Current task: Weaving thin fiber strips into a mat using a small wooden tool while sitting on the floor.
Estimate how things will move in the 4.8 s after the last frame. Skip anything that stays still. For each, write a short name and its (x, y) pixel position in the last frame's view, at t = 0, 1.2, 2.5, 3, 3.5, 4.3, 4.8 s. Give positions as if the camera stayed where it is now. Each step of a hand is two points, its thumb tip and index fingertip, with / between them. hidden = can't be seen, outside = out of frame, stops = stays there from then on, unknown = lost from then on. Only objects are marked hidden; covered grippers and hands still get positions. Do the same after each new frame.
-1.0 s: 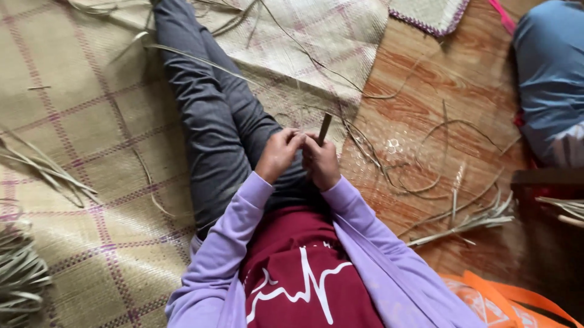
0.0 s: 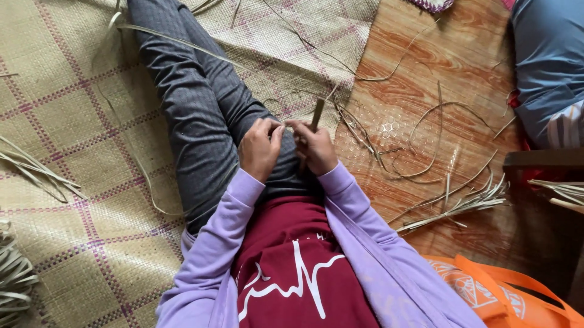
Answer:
small wooden stick tool: (312, 129) (332, 103) (310, 122) (321, 117) (328, 108) (290, 124) (278, 133)
long thin fiber strip: (285, 125) (301, 133) (288, 116) (296, 123) (310, 93) (271, 113) (260, 120)
left hand: (282, 130)/(280, 130) (284, 162)/(279, 165) (282, 125)/(282, 126) (291, 137)/(287, 141) (286, 140)/(284, 143) (274, 120)/(275, 118) (253, 97)/(255, 96)
right hand: (296, 122)/(291, 121) (329, 87)/(324, 83) (300, 117)/(297, 116) (303, 105)/(305, 111) (315, 93)/(311, 96) (276, 130)/(276, 135) (267, 139)/(268, 146)

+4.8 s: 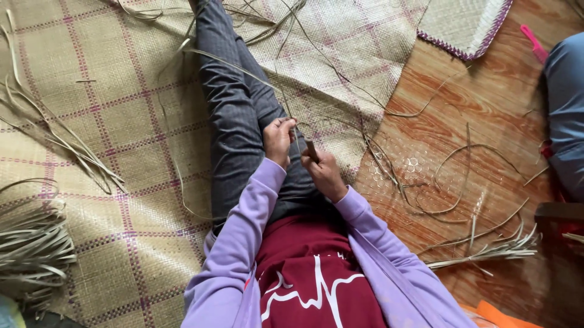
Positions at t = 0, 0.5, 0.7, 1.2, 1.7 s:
small wooden stick tool: (312, 153) (308, 183) (313, 195) (332, 210) (357, 165)
long thin fiber strip: (297, 141) (287, 144) (289, 150) (291, 154) (317, 176)
left hand: (293, 121)/(294, 121) (278, 102)/(280, 103) (277, 100)/(279, 101) (274, 98)/(276, 97) (295, 110)/(300, 116)
right hand: (302, 157)/(302, 164) (300, 189)/(306, 195) (303, 202)/(309, 206) (315, 220)/(324, 222) (347, 152)/(343, 157)

